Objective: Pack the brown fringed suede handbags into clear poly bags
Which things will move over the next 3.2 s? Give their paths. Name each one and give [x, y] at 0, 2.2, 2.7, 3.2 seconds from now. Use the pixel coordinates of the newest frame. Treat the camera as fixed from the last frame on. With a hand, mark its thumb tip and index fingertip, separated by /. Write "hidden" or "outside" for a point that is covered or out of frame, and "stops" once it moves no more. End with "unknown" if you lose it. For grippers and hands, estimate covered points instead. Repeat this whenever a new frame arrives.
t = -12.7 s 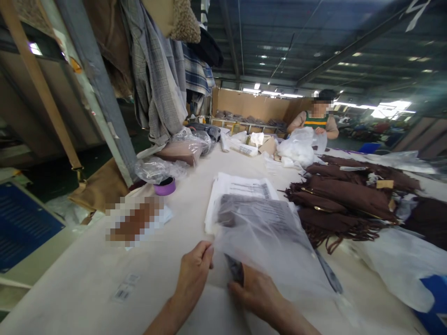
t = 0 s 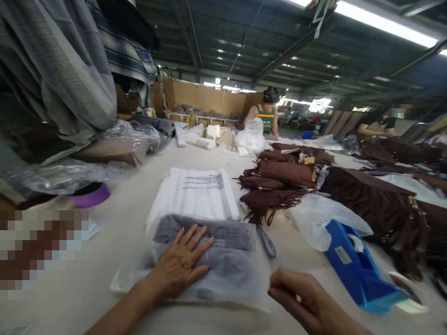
strip of clear tape: hidden [398, 277] [396, 304] hidden
right hand: [275, 291]/[278, 304] [402, 267]/[399, 271] [412, 318]/[401, 320] [201, 268]/[208, 278]

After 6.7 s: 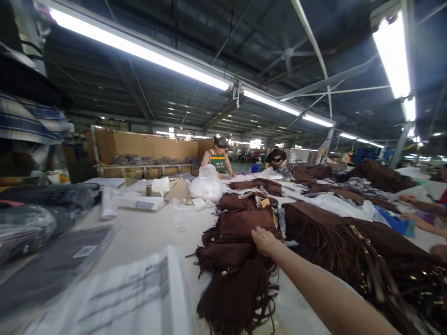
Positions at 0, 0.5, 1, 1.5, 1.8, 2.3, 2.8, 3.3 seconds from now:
brown fringed suede handbag: [242, 226] [243, 226] [187, 244] hidden hidden hidden hidden hidden
right hand: [247, 243]/[248, 235] [256, 227]/[256, 221] [241, 239]/[239, 239] unknown

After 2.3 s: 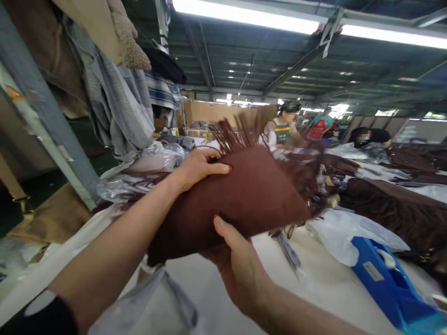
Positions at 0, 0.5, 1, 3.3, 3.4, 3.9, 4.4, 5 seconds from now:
brown fringed suede handbag: [234, 200] [230, 270] [222, 276] [220, 296] [217, 298] stops
left hand: [230, 175]/[227, 169] [188, 320]/[209, 276] [164, 303]/[183, 273] [224, 331]/[238, 310] [222, 332]/[237, 309] [239, 324]/[242, 305] outside [146, 279]/[148, 267]
right hand: [217, 223]/[213, 212] [223, 278]/[212, 285] [274, 311]/[256, 286] [254, 270]/[256, 267] [246, 271]/[250, 263] [247, 287]/[237, 277] stops

